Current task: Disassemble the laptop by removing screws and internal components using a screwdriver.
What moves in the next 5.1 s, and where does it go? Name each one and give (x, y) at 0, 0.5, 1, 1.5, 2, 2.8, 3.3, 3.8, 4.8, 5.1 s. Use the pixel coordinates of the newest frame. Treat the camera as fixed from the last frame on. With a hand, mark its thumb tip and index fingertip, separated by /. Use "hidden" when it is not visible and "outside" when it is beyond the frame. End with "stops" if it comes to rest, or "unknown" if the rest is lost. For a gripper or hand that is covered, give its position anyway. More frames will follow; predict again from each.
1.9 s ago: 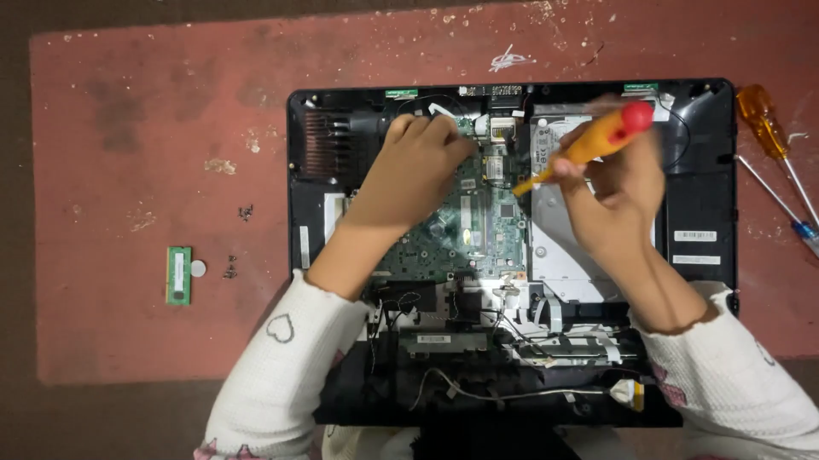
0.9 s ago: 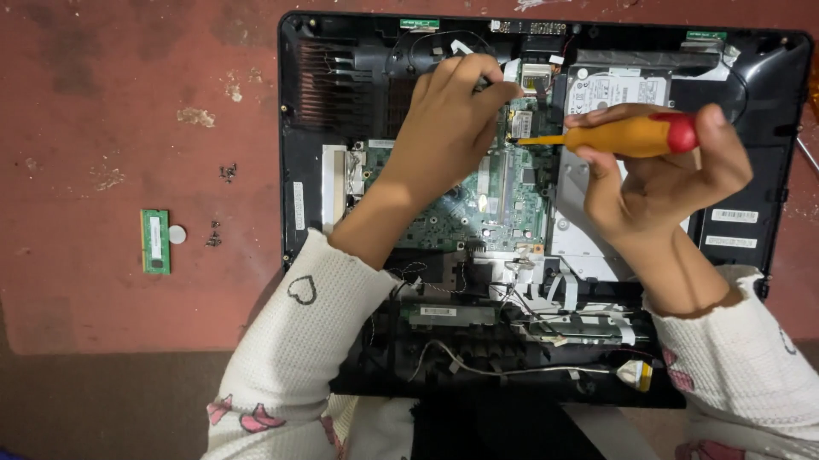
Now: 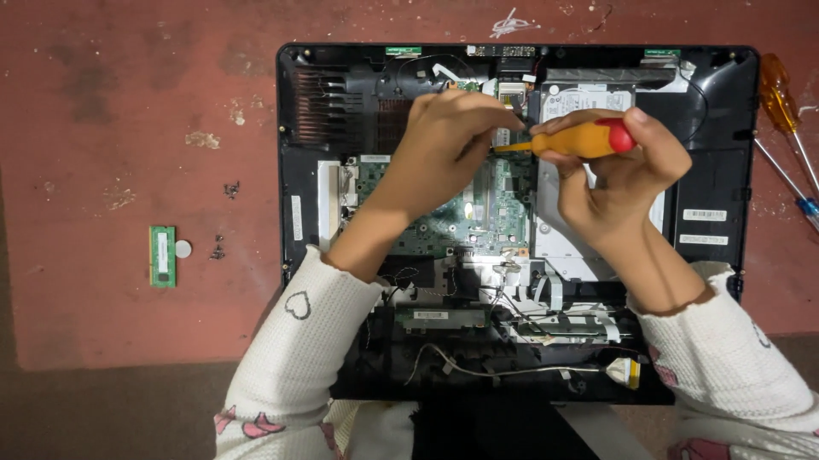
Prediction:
yellow screwdriver with red cap: (573, 141) (563, 128) (557, 128) (567, 125) (549, 130) (540, 120) (567, 108) (538, 118) (551, 107) (548, 105)
left hand: (492, 128)/(521, 130) (497, 144)/(511, 144) (509, 149)/(517, 145) (505, 151)/(507, 148) (504, 152)/(495, 152) (519, 147)/(513, 131) (515, 142)/(518, 147) (503, 141)/(504, 148) (520, 142)/(497, 142) (505, 122)/(513, 128)
right hand: (560, 140)/(626, 123) (553, 147)/(618, 98) (618, 113)/(577, 101) (626, 116)/(621, 69) (544, 140)/(601, 84) (558, 125)/(518, 100) (550, 109)/(562, 68) (527, 124)/(507, 117) (529, 143)/(577, 79) (589, 75)/(565, 65)

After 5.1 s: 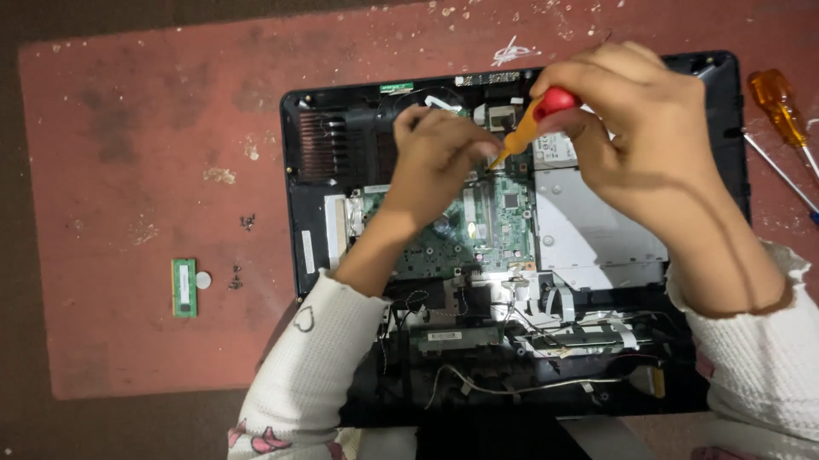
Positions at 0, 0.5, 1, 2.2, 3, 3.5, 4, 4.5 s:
yellow screwdriver with red cap: (529, 129) (504, 132) (510, 137) (566, 148) (556, 124) (529, 134) (544, 127) (553, 114)
left hand: (493, 145)/(502, 149) (494, 155)/(500, 157) (519, 181)/(494, 151) (489, 169)/(493, 155) (455, 157)/(490, 161) (451, 151)/(477, 159) (453, 154)/(485, 161) (457, 152)/(485, 159)
right hand: (563, 99)/(539, 92) (529, 125)/(472, 85) (499, 176)/(502, 170) (499, 164)/(507, 149) (517, 158)/(521, 126) (507, 164)/(504, 131) (518, 159)/(515, 126) (502, 167)/(539, 106)

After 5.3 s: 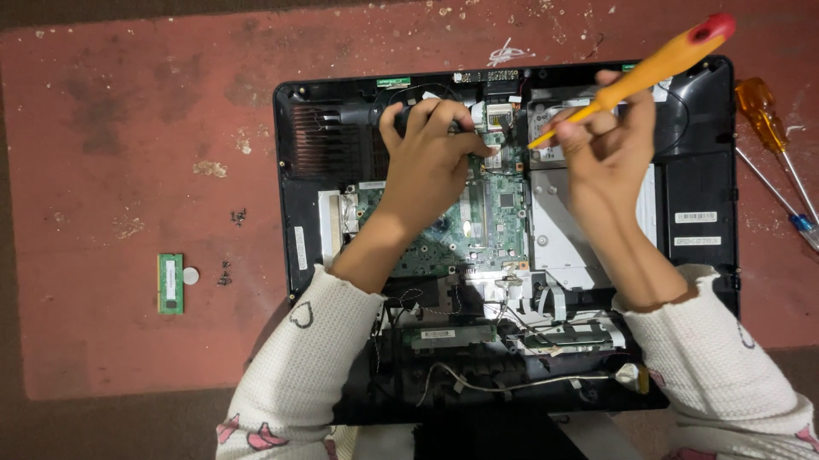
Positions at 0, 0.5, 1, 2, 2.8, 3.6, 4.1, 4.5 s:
yellow screwdriver with red cap: (640, 78) outside outside outside (818, 313) outside outside outside
left hand: (459, 151)/(487, 158) (454, 155)/(493, 161) (456, 163)/(483, 167) (461, 160)/(485, 168) (462, 159)/(483, 171) (451, 155)/(476, 160) (459, 158)/(485, 155) (467, 155)/(503, 133)
right hand: (562, 119)/(603, 83) outside outside (782, 240)/(782, 228) (788, 238)/(776, 238) outside outside outside

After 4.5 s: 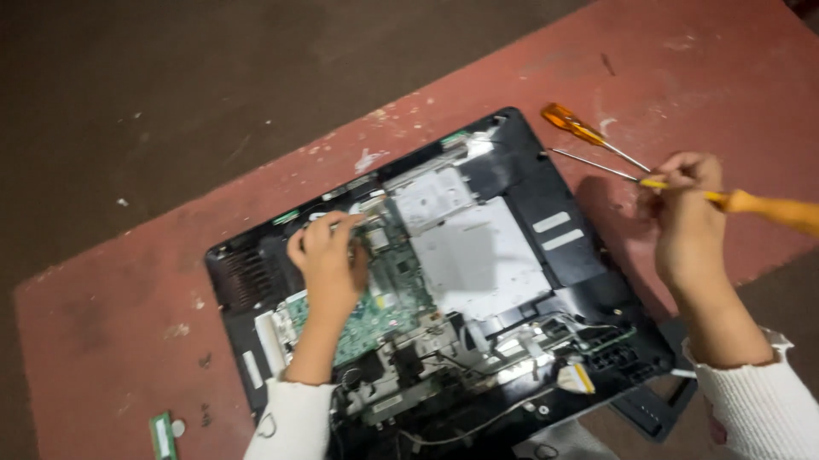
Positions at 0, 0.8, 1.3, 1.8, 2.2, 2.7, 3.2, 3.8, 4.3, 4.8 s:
yellow screwdriver with red cap: (749, 204) (451, 230) (431, 243) (427, 244) (434, 244) (431, 245) (432, 247) (433, 240) (438, 244) (430, 243)
left hand: (351, 245)/(365, 220) (336, 235)/(351, 223) (295, 229)/(308, 207) (329, 227)/(354, 215) (328, 219)/(346, 224) (321, 230)/(341, 226) (311, 235)/(341, 222) (363, 241)/(368, 255) (362, 230)/(367, 238) (347, 232)/(353, 252)
right hand: (669, 177)/(673, 168) (399, 227)/(396, 222) (385, 235)/(387, 235) (383, 235)/(388, 238) (389, 234)/(391, 235) (389, 233)/(391, 237) (390, 235)/(392, 238) (390, 234)/(389, 232) (395, 235)/(392, 232) (385, 235)/(388, 233)

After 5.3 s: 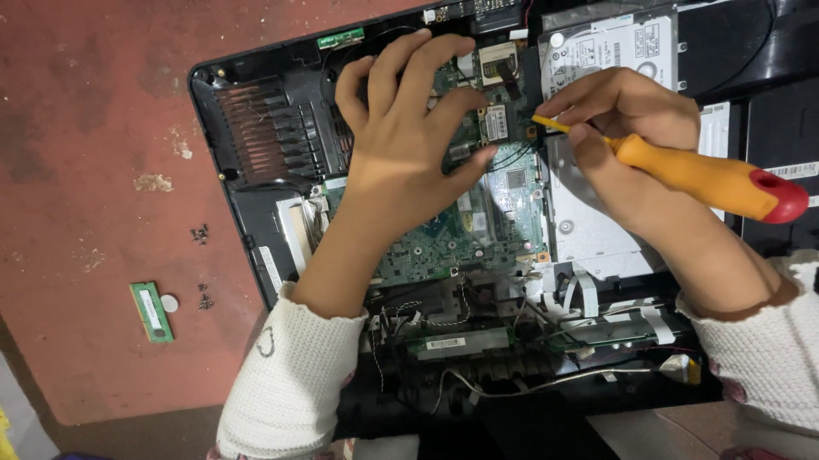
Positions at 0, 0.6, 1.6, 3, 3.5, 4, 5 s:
yellow screwdriver with red cap: (678, 169) (675, 169) (594, 193) hidden hidden hidden (730, 38)
small Wi-Fi card with white label: (494, 123) (484, 112) (510, 117) (143, 340) (142, 329) stops
left hand: (491, 139)/(478, 106) (478, 131)/(462, 101) (513, 149)/(468, 99) (170, 341)/(126, 357) (175, 323)/(63, 344) (98, 372)/(47, 374) (450, 33)/outside
right hand: (573, 122)/(574, 126) (570, 117)/(563, 126) (524, 137)/(525, 134) unknown

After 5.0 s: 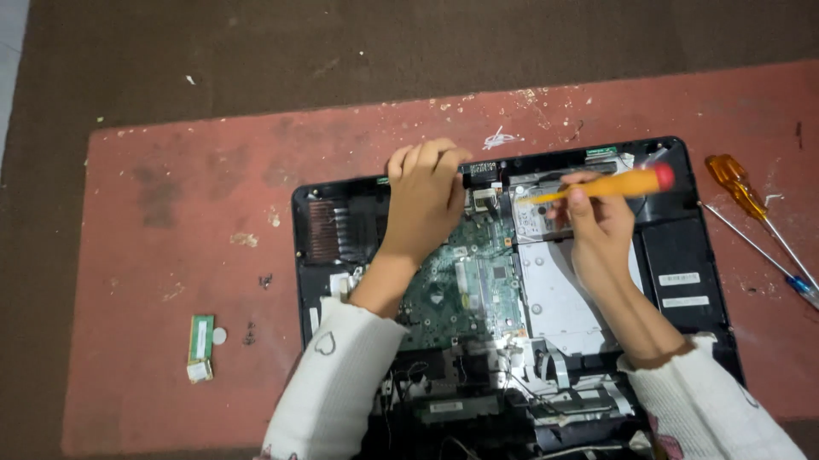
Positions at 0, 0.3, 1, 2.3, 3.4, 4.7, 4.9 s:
yellow screwdriver with red cap: (604, 187) (585, 194) (595, 188) (595, 192) (596, 190) (556, 204) (555, 203)
left hand: (452, 175)/(468, 156) (462, 184)/(465, 159) (472, 205)/(475, 159) (485, 192)/(479, 158) (462, 212)/(478, 173) (436, 186)/(454, 195) (443, 183)/(457, 193)
right hand: (577, 186)/(565, 180) (555, 192)/(548, 186) (567, 190)/(559, 191) (567, 190)/(561, 183) (568, 190)/(561, 192) (528, 206)/(522, 198) (525, 204)/(518, 196)

